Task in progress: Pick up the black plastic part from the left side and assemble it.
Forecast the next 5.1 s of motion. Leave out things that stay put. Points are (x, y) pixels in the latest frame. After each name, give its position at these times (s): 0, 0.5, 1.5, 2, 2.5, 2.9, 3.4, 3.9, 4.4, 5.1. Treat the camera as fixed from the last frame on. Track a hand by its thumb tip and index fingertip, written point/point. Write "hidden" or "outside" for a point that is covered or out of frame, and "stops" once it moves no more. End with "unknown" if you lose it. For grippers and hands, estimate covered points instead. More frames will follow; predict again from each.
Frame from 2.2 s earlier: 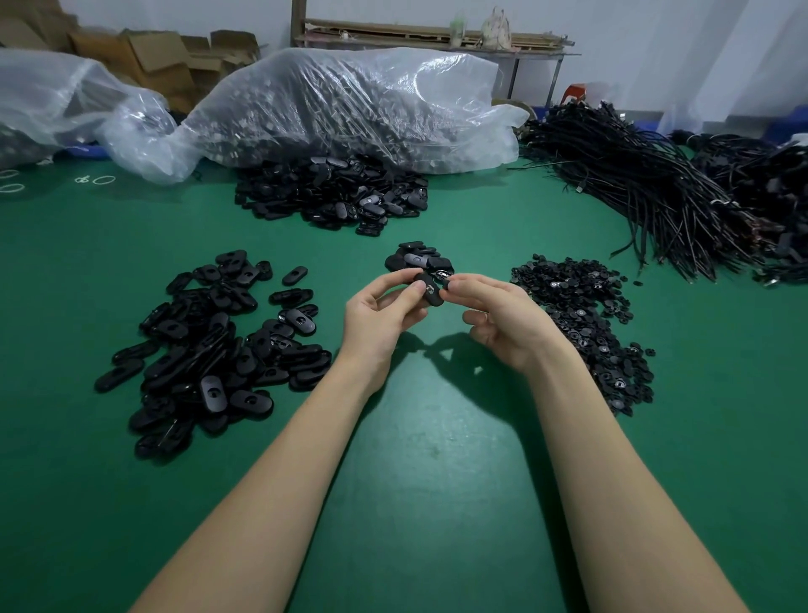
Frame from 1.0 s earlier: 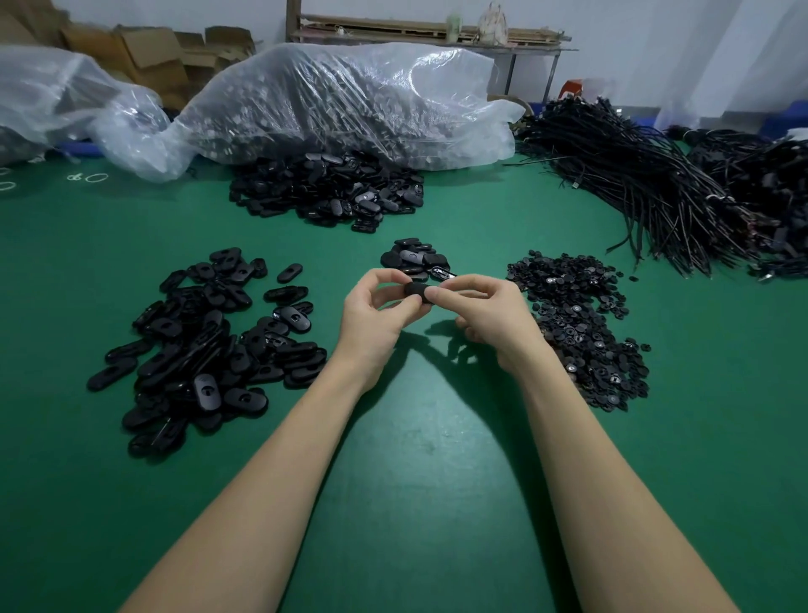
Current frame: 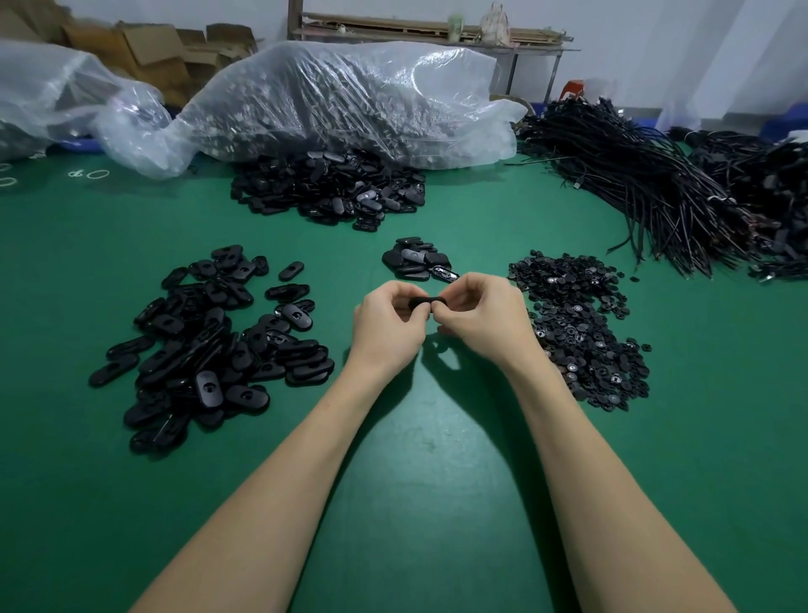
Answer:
black oval plastic shell: (428, 302) (419, 256) hidden hidden hidden hidden hidden hidden hidden hidden
black oval plastic shell: (285, 291) (285, 291) (285, 291) (289, 288) (377, 243) (429, 293) (422, 299) (426, 291) (431, 292) (418, 291)
small black round insert: hidden hidden hidden hidden hidden hidden hidden (451, 281) (438, 293) hidden
left hand: (427, 303)/(429, 298) (410, 285)/(408, 277) (409, 298)/(417, 303) unknown
right hand: (436, 306)/(440, 305) (423, 255)/(429, 248) (348, 262)/(345, 265) (303, 285)/(293, 282) (389, 237)/(379, 237) (434, 281)/(426, 281) (516, 292)/(514, 281) (454, 281)/(453, 282) (441, 290)/(441, 293) (426, 293)/(434, 294)

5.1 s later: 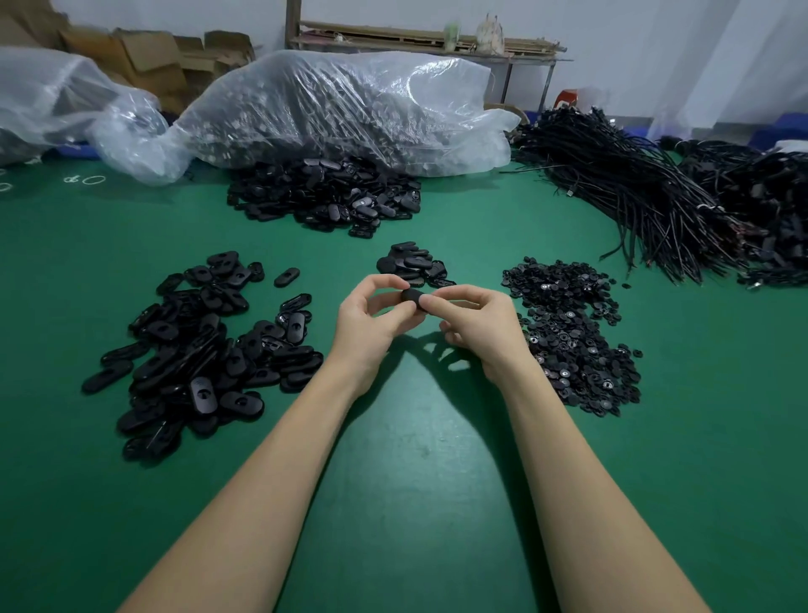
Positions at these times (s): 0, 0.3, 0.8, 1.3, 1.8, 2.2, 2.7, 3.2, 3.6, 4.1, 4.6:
black oval plastic shell: (413, 297) (414, 302) (418, 305) (421, 310) (422, 310) (419, 307) (407, 257) hidden hidden hidden hidden
heap of black oval plastic shells: (206, 351) (206, 351) (206, 351) (206, 351) (206, 351) (206, 351) (206, 351) (206, 351) (206, 351) (206, 351) (234, 353)
left hand: (414, 306)/(408, 290) (417, 310)/(420, 293) (422, 313)/(426, 300) (424, 316)/(425, 306) (423, 317)/(426, 307) (422, 311)/(424, 301) (398, 296)/(388, 285) (408, 302)/(408, 296) (403, 301)/(406, 303) (286, 235)/(264, 222) (304, 276)/(283, 264)
right hand: (420, 299)/(428, 301) (425, 307)/(426, 302) (430, 311)/(433, 308) (429, 315)/(437, 313) (431, 316)/(439, 313) (430, 313)/(436, 311) (418, 249)/(418, 254) (423, 261)/(417, 265) (415, 286)/(405, 292) (383, 294)/(383, 302) (379, 297)/(379, 305)

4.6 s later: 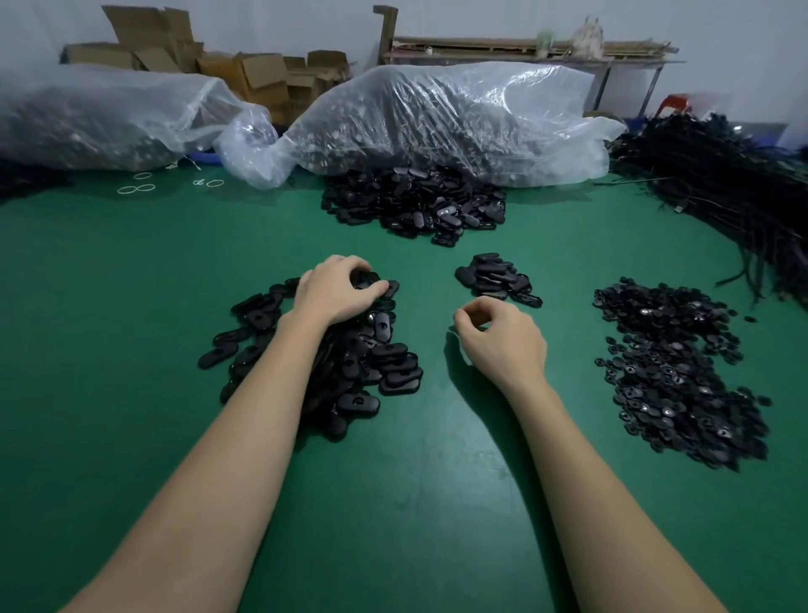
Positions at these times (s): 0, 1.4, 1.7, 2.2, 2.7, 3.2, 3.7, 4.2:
black oval plastic shell: hidden (432, 297) (494, 280) (512, 310) (523, 315) (504, 311) (506, 304) (509, 305)
heap of black oval plastic shells: (326, 348) (362, 369) stops
left hand: (388, 280)/(368, 267) (445, 306)/(443, 296) (505, 287)/(501, 271) (513, 318)/(518, 294) (526, 326)/(526, 296) (499, 317)/(497, 304) (505, 318)/(504, 292) (506, 319)/(505, 296)
right hand: (461, 307)/(460, 315) (459, 311)/(458, 320) (509, 290)/(492, 291) (611, 328)/(597, 320) (626, 340)/(614, 332) (509, 310)/(510, 307) (514, 303)/(518, 302) (512, 308)/(519, 307)

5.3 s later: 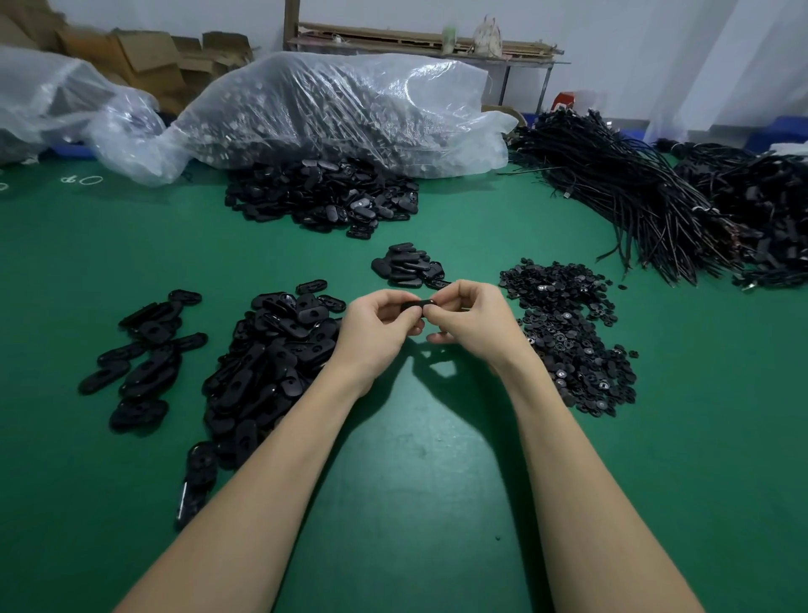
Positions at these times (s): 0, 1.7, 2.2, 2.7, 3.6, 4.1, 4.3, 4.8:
black oval plastic shell: (418, 305) (458, 236) stops
black oval plastic shell: hidden hidden (317, 309) (397, 271) (422, 315) (422, 312) (420, 306) (422, 295)
left hand: (416, 311)/(419, 303) (429, 330)/(444, 335) unknown
right hand: (424, 313)/(432, 308) (382, 276)/(378, 279) (313, 311)/(312, 308) (404, 264)/(400, 264) (523, 297)/(526, 285) (528, 286)/(519, 283) (475, 280)/(472, 283) (436, 294)/(437, 293)

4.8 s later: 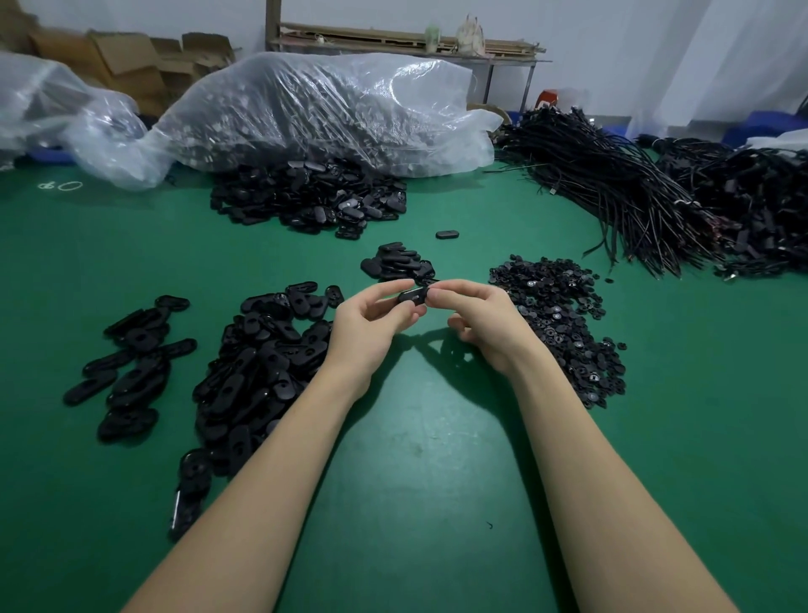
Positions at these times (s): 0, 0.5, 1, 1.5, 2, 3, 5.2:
black oval plastic shell: (413, 294) (419, 293) (417, 296) (407, 303) (412, 310) (396, 236) (390, 246)
left hand: (411, 307)/(413, 283) (415, 309)/(414, 285) (418, 307)/(418, 288) (406, 310)/(415, 297) (411, 317)/(418, 306) (400, 237)/(393, 235) (408, 288)/(415, 293)
right hand: (426, 293)/(428, 292) (425, 295)/(429, 293) (423, 297)/(428, 296) (413, 305)/(418, 303) (417, 317)/(425, 314) (430, 291)/(428, 293) (419, 296)/(414, 284)

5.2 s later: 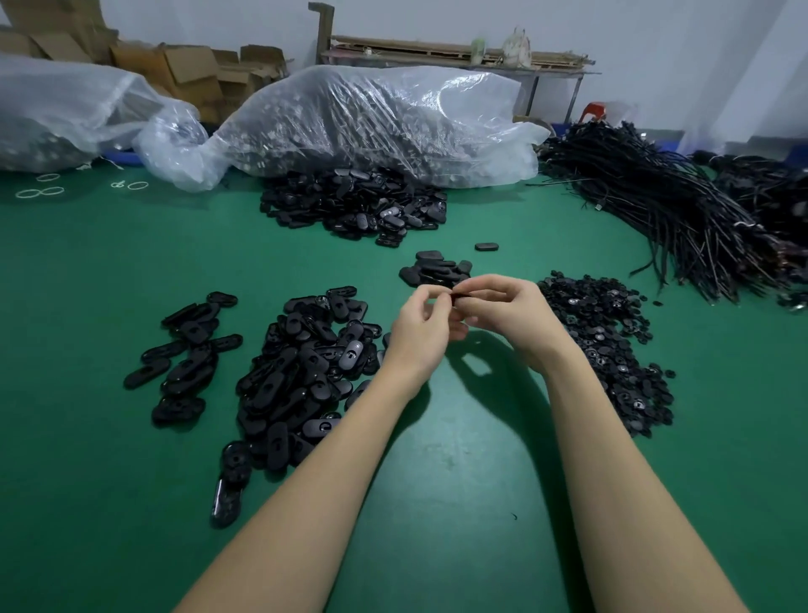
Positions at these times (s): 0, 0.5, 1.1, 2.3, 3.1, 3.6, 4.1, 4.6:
black oval plastic shell: (453, 298) (462, 310) (467, 311) (459, 312) (449, 319) (448, 320) (447, 312) (437, 247)
left hand: (447, 298)/(454, 304) (453, 317)/(461, 305) (466, 321)/(467, 298) (454, 317)/(460, 305) (450, 322)/(453, 314) (447, 323)/(448, 316) (452, 320)/(452, 306) (442, 247)/(436, 242)
right hand: (458, 307)/(454, 295) (541, 328)/(539, 323) (483, 310)/(480, 306) (467, 310)/(473, 312) (455, 325)/(464, 325) (454, 329)/(461, 329) (460, 318)/(464, 318) (465, 303)/(461, 308)

